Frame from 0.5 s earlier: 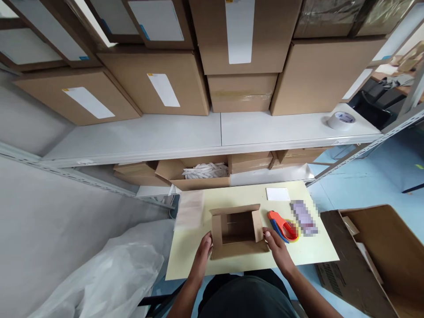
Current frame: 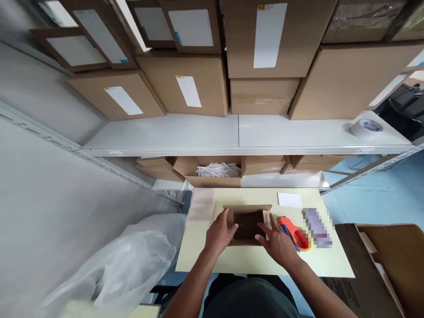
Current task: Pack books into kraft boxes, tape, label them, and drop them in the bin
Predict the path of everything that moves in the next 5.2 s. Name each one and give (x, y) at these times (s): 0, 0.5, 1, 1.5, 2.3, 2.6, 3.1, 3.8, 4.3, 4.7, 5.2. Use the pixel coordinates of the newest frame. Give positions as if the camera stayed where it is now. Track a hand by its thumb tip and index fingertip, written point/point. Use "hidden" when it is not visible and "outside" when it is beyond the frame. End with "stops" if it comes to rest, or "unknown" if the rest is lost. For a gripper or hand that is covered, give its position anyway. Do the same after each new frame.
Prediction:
small kraft box with white labels: (247, 225) (251, 229) (251, 229) (251, 229) (251, 229) (247, 226) (245, 228) (250, 226) (250, 215) (249, 214) (249, 219)
book in white translucent wrap: (202, 205) (202, 205) (202, 206) (191, 208) (233, 221) (204, 218) (256, 226) (269, 229) (262, 223) (262, 223) hidden
left hand: (233, 225)/(227, 209) (199, 208)/(195, 203) (194, 208)/(190, 208) (181, 210)/(181, 205) (228, 243)/(228, 223) (207, 226)/(206, 215) (235, 234)/(241, 229) (250, 225)/(254, 222) (232, 221)/(233, 211) (237, 226)/(237, 226) (234, 213)/(234, 202)
right hand: (259, 234)/(260, 223) (267, 231)/(267, 222) (218, 256)/(213, 244) (198, 240)/(204, 225) (228, 252)/(229, 228) (233, 239)/(240, 234) (229, 248)/(220, 234) (233, 239)/(226, 235) (270, 220)/(269, 213) (275, 225)/(272, 222) (269, 223)/(272, 208)

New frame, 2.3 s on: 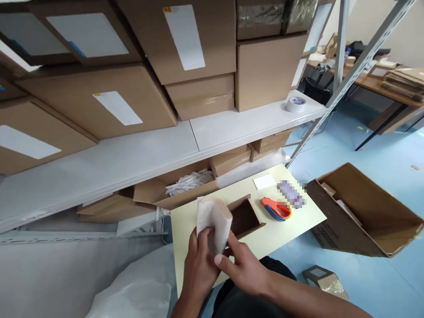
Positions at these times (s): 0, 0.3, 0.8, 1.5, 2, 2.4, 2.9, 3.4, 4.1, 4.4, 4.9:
small kraft box with white labels: (241, 221) (236, 222) (236, 224) (239, 220) (235, 211) (233, 210) (235, 215) (233, 215) (231, 220) (228, 223) (228, 223)
orange and blue tape dispenser: (277, 208) (277, 208) (277, 208) (277, 208) (277, 208) (277, 208) (277, 208) (277, 207) (236, 215) stops
book in white translucent wrap: (214, 224) (184, 236) (241, 218) (252, 215) (241, 213) (241, 213) hidden hidden hidden hidden hidden
left hand: (219, 247)/(213, 229) (190, 243)/(187, 232) (224, 235)/(230, 228) (237, 220)/(240, 216) (218, 225)/(216, 215) (226, 227)/(225, 227) (218, 217)/(215, 206) (217, 221)/(218, 217) (212, 226)/(214, 220) (201, 234)/(211, 229) (197, 235)/(204, 236)
right hand: (217, 256)/(213, 232) (224, 241)/(229, 233) (224, 252)/(211, 244) (225, 242)/(218, 241) (251, 207)/(248, 201) (257, 209)/(255, 208) (253, 209)/(251, 195) (276, 215)/(274, 210) (232, 215)/(240, 213) (231, 219)/(237, 217) (227, 222)/(233, 220)

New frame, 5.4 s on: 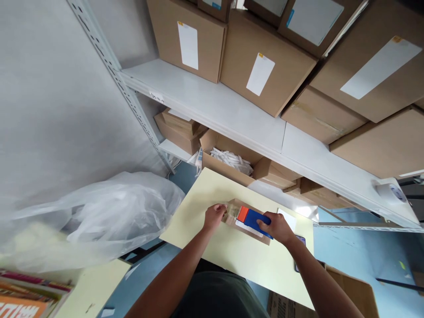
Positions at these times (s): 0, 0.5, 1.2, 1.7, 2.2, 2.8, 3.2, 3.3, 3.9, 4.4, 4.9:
small kraft box with white labels: (249, 223) (249, 223) (256, 221) (261, 222) (267, 222) (270, 226) (271, 226) (270, 226) (272, 228) (262, 235) (237, 230)
orange and blue tape dispenser: (256, 221) (256, 219) (270, 221) (304, 243) (312, 248) (303, 248) (303, 247) (300, 248) (303, 255) (302, 253) (291, 247)
left hand: (226, 205)/(227, 212) (224, 213)/(224, 204) (243, 229)/(251, 199) (248, 228)/(255, 201) (260, 235)/(271, 215) (262, 234)/(274, 217) (262, 234)/(274, 217) (262, 235)/(275, 217) (262, 237)/(274, 218) (265, 227)/(257, 209) (235, 217)/(230, 219)
right hand: (259, 220)/(264, 226) (259, 219)/(263, 224) (263, 225)/(268, 223) (301, 244)/(304, 246) (307, 249)/(306, 249) (295, 246)/(297, 243) (296, 249)/(292, 249) (294, 253)/(290, 250) (277, 240)/(284, 226) (291, 261)/(291, 248) (288, 256)/(284, 252)

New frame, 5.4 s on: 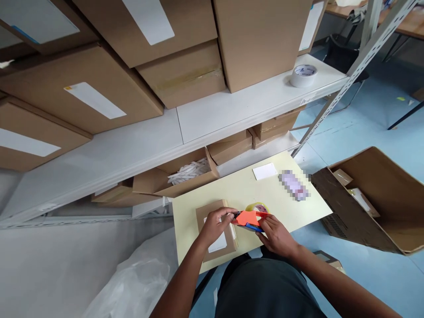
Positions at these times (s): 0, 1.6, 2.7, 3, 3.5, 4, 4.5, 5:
small kraft box with white labels: (217, 230) (223, 230) (221, 232) (219, 233) (220, 232) (217, 231) (216, 218) (216, 221)
orange and blue tape dispenser: (252, 219) (247, 214) (245, 215) (246, 218) (263, 251) (263, 249) (258, 232) (261, 244)
left hand: (232, 214)/(236, 210) (228, 195)/(228, 190) (226, 198)/(226, 198) (222, 202)/(225, 203) (214, 199)/(218, 200) (244, 238)/(248, 225) (233, 202)/(233, 199) (241, 225)/(244, 210)
right hand: (259, 231)/(256, 228) (247, 205)/(250, 215) (247, 203)/(246, 211) (247, 206)/(244, 213) (264, 236)/(259, 245) (264, 232)/(258, 240) (260, 220)/(255, 229) (262, 231)/(257, 237)

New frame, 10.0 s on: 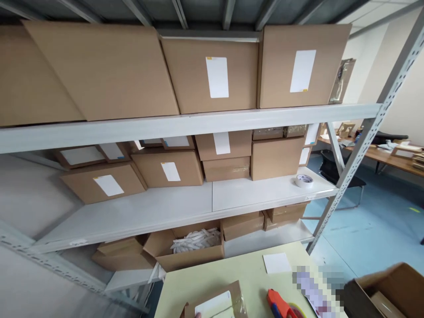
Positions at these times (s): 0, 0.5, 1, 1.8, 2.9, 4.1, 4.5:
orange and blue tape dispenser: (284, 307) (272, 241) (253, 189) stops
white label sheet: (277, 263) (277, 263) (277, 263) (277, 263) (261, 262) (243, 270) (235, 275)

